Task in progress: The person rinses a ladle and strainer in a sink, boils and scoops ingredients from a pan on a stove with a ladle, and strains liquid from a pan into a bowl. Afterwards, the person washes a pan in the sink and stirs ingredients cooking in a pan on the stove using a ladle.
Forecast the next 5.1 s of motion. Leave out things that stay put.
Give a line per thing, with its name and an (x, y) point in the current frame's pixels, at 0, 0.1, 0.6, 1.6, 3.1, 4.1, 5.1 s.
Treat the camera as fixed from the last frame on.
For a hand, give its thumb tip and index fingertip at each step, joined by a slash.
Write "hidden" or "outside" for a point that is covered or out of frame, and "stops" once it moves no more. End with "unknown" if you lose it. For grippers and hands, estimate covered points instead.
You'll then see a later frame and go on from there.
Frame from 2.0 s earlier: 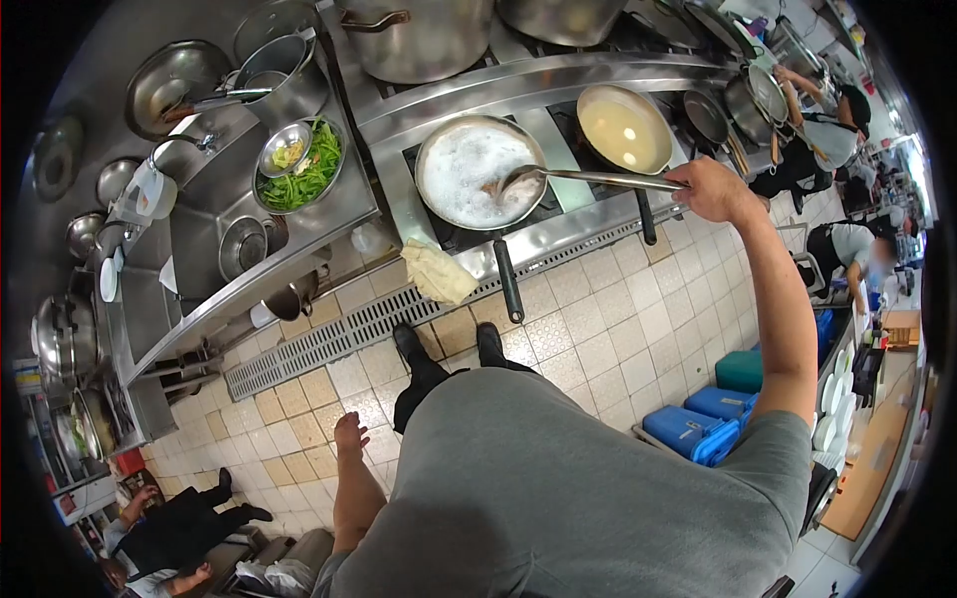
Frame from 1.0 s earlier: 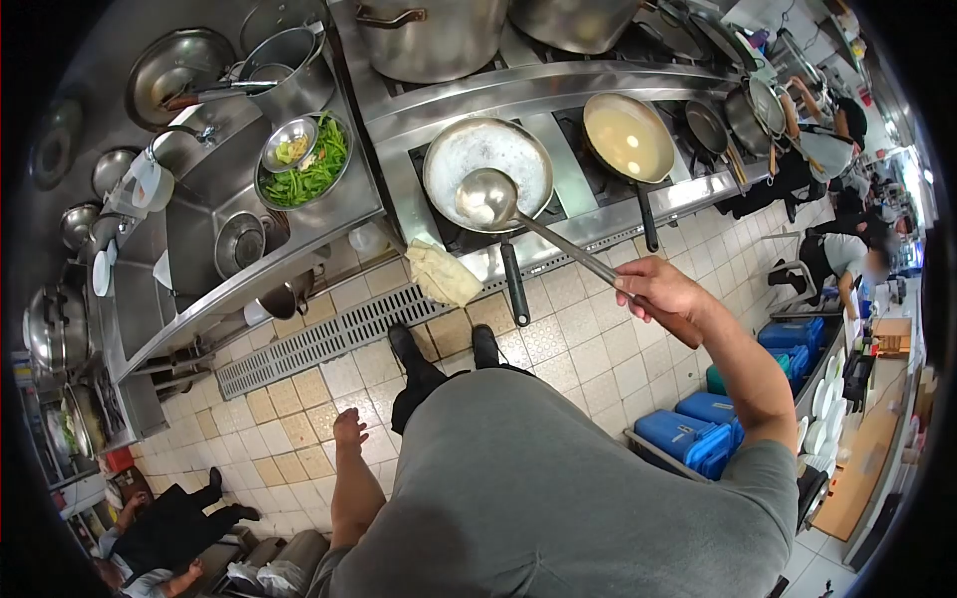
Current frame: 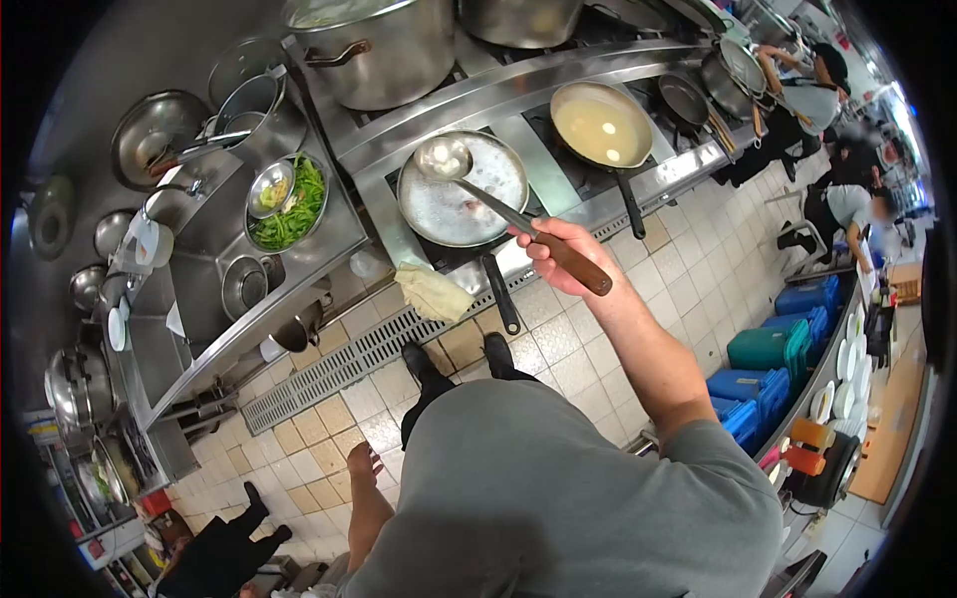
long steel ladle with wooden handle: (496, 206) (502, 204) (531, 229) (413, 246) (206, 298) (173, 285) (184, 288)
left hand: (365, 439)/(367, 438) (363, 436)/(365, 435) (359, 417)/(359, 417) (320, 410)/(322, 410) (192, 198)/(190, 181) (195, 191)/(190, 174) (180, 255)/(184, 253)
right hand: (539, 219)/(521, 228) (545, 219)/(525, 228) (568, 257)/(543, 258) (461, 335)/(457, 321) (211, 339)/(220, 317) (174, 301)/(187, 300) (191, 306)/(193, 301)

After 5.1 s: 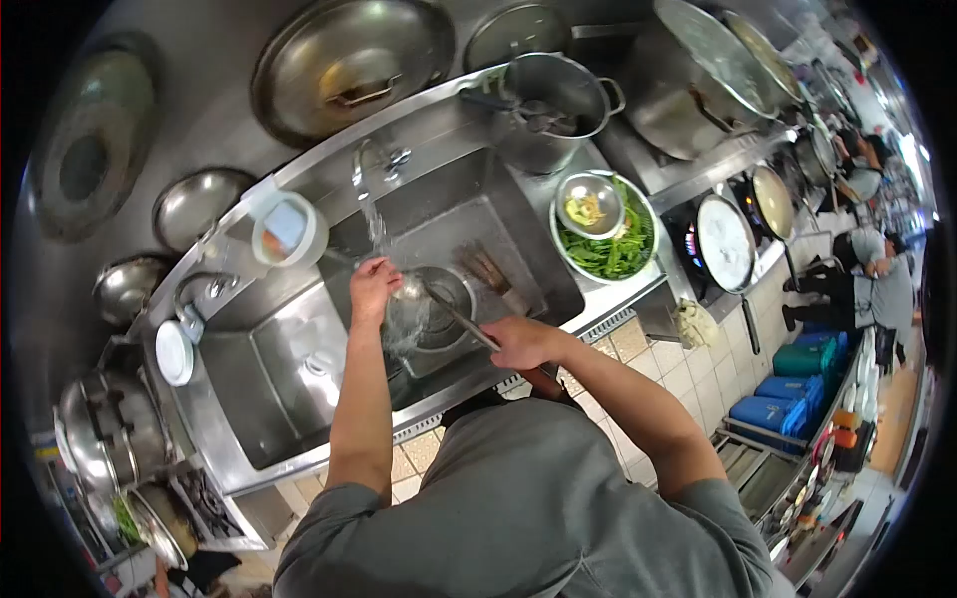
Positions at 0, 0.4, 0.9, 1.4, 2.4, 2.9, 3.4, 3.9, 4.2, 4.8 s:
long steel ladle with wooden handle: (461, 318) (480, 317) (586, 346) (635, 365) (627, 408) (689, 456) (730, 459) (754, 440) (770, 415) (842, 297)
fine mesh strainer with wire handle: (540, 118) (540, 118) (517, 91) (513, 22) (318, 343) (380, 274) (283, 245) (472, 303) (432, 296) (392, 278)
left hand: (386, 260)/(389, 257) (437, 220)/(435, 212) (565, 46)/(551, 49) (438, 26)/(444, 17) (467, 422)/(457, 402) (409, 396)/(397, 374) (394, 331)/(389, 331) (518, 364)/(517, 358) (508, 352)/(504, 348) (454, 333)/(448, 333)
right hand: (496, 348)/(487, 340) (536, 360)/(533, 350) (621, 424)/(622, 411) (663, 433)/(662, 421) (665, 453)/(666, 443) (665, 499)/(670, 497) (711, 486)/(712, 484) (736, 457)/(736, 457) (755, 430)/(756, 430) (833, 321)/(831, 323)

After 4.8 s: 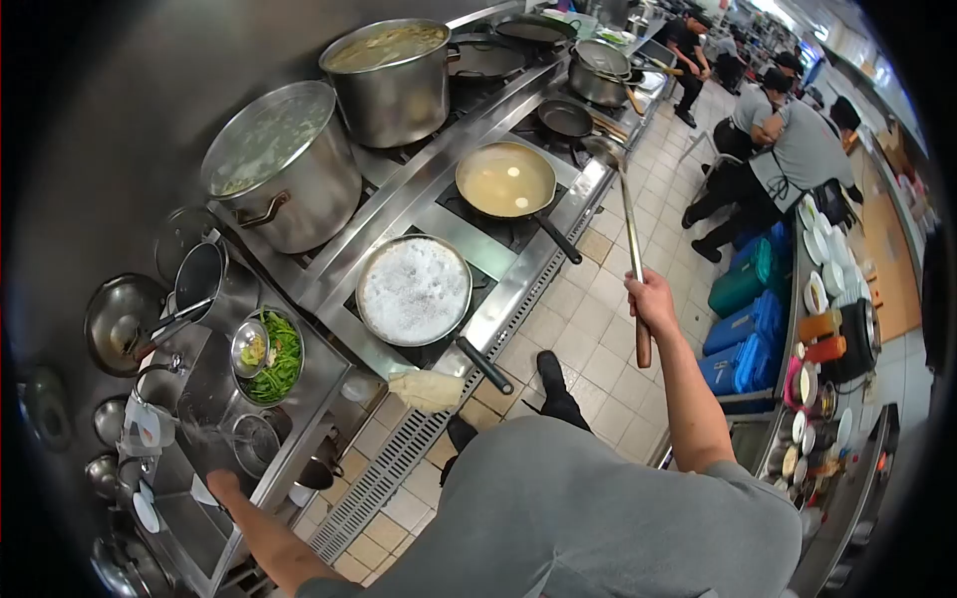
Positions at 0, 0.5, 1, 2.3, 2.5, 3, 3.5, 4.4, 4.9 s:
long steel ladle with wooden handle: (630, 232) (588, 158) (597, 149) (613, 137) (612, 140) (608, 147) (612, 142) (623, 142) (700, 147)
fine mesh strainer with wire handle: (202, 438) (203, 547) (407, 173) (545, 158) (547, 153) (535, 157) (536, 152) (541, 159) (521, 142)
left hand: (223, 466)/(222, 467) (304, 562)/(297, 561) (485, 287)/(474, 285) (550, 212)/(551, 219) (550, 206)/(550, 210) (558, 213)/(556, 211) (562, 225)/(559, 216) (563, 219)/(560, 217) (549, 221)/(543, 213)
right hand: (630, 278)/(630, 282) (601, 191)/(593, 190) (605, 181)/(603, 183) (624, 179)/(615, 176) (620, 181)/(610, 176) (614, 190)/(606, 189) (617, 185)/(608, 181) (619, 176)/(609, 183) (708, 192)/(695, 189)

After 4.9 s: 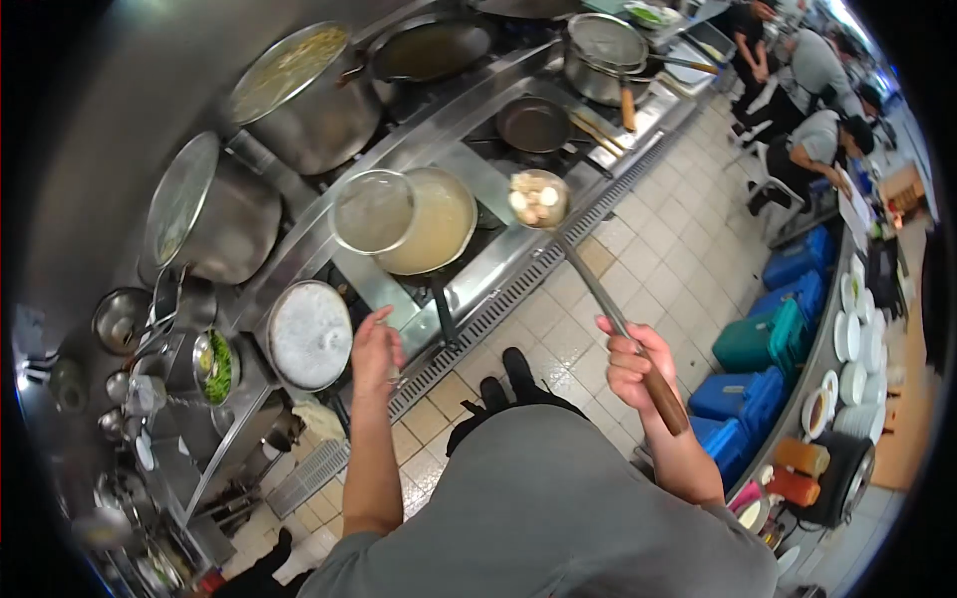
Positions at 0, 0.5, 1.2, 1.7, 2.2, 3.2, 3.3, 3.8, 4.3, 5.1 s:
long steel ladle with wooden handle: (589, 281) (847, 382) (881, 324) (736, 312) (539, 214) (506, 190) (506, 190) hidden hidden hidden
fine mesh strainer with wire handle: (374, 212) (429, 231) (461, 215) (453, 227) (403, 226) (399, 198) (431, 185) (723, 170) (821, 186) (880, 268)
frying pan with black handle (yellow broth): (428, 221) (428, 221) (428, 221) (428, 221) (428, 221) (435, 222) (444, 217) (679, 225) (843, 287) (885, 316)
left hand: (386, 323)/(391, 305) (422, 300)/(425, 316) (458, 274)/(466, 288) (475, 318)/(477, 311) (429, 338)/(431, 320) (389, 327)/(399, 307) (408, 319)/(419, 299) (645, 269)/(656, 262) (788, 223)/(788, 221) (856, 238)/(856, 247)
right hand: (631, 322)/(604, 318) (830, 390)/(825, 380) (868, 318)/(864, 320) (711, 356)/(711, 359) (557, 249)/(558, 245) (470, 306)/(480, 306) (493, 306)/(504, 307) (726, 342)/(728, 345) (831, 353)/(829, 360) (877, 287)/(875, 290)

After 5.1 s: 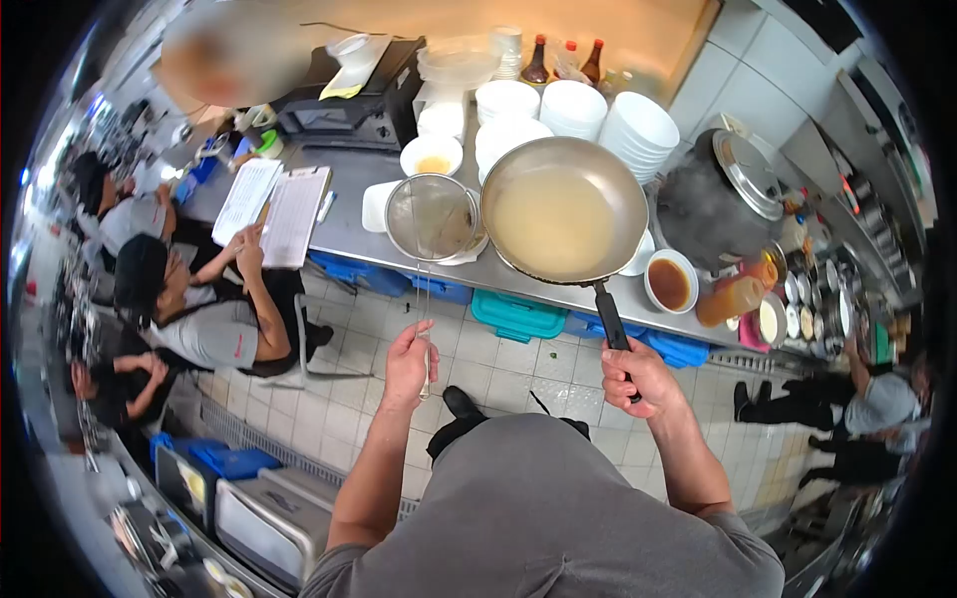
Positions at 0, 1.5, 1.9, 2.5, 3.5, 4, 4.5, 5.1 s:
fine mesh strainer with wire handle: (432, 218) (411, 208) (410, 207) (410, 202) (411, 201) (414, 200) (417, 203) (437, 211)
frying pan with black handle (yellow broth): (564, 209) (481, 201) (484, 196) (486, 190) (480, 172) (479, 172) (474, 169) (553, 266)
left hand: (425, 337)/(433, 320) (385, 294)/(399, 295) (384, 293)/(400, 295) (383, 291)/(398, 294) (382, 287)/(397, 290) (383, 286)/(398, 289) (389, 289)/(403, 291) (397, 312)/(411, 307)
right hand: (606, 350)/(610, 349) (478, 315)/(488, 318) (482, 315)/(492, 319) (484, 314)/(494, 318) (479, 299)/(490, 308) (476, 296)/(483, 307) (474, 299)/(479, 308) (557, 414)/(556, 424)

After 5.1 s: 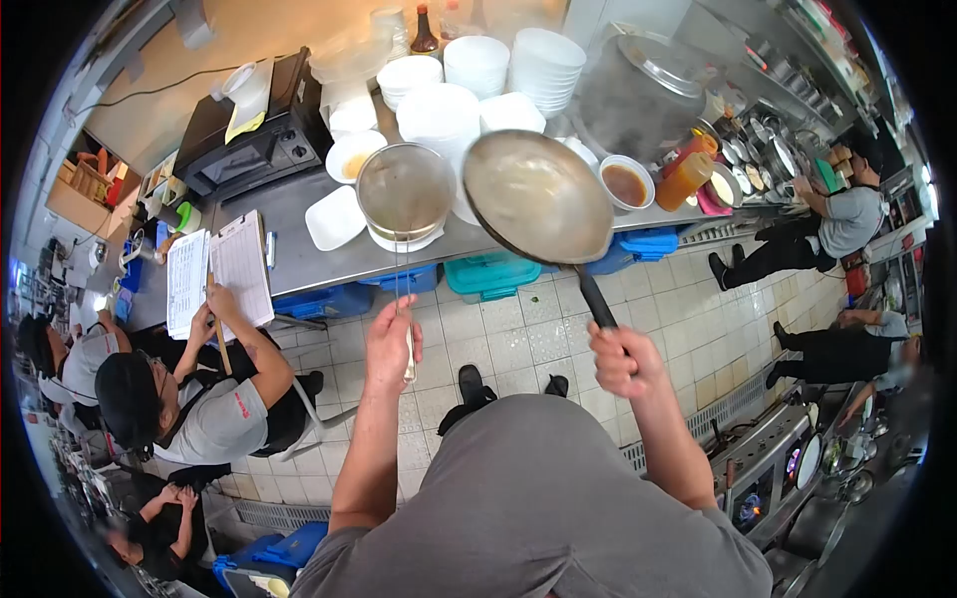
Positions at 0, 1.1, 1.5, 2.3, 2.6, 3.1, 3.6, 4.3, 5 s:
fine mesh strainer with wire handle: (405, 190) (805, 343) (846, 392) (872, 417) (869, 422) (860, 435) (858, 426) (856, 416) (852, 417)
frying pan with black handle (yellow broth): (537, 197) (805, 430) (817, 470) (853, 454) (862, 441) (872, 439) stops
left hand: (407, 304)/(416, 295) (779, 344)/(774, 347) (832, 364)/(828, 370) (866, 401)/(863, 404) (862, 412)/(861, 414) (855, 418)/(853, 419) (860, 403)/(859, 406) (855, 397)/(854, 394) (852, 400)/(852, 396)
right hand: (607, 325)/(611, 333) (770, 459)/(768, 460) (800, 459)/(798, 462) (848, 437)/(846, 439) (859, 422)/(857, 424) (869, 421)/(866, 423) (868, 416)/(867, 417) (863, 417)/(861, 418) (859, 418)/(856, 424)

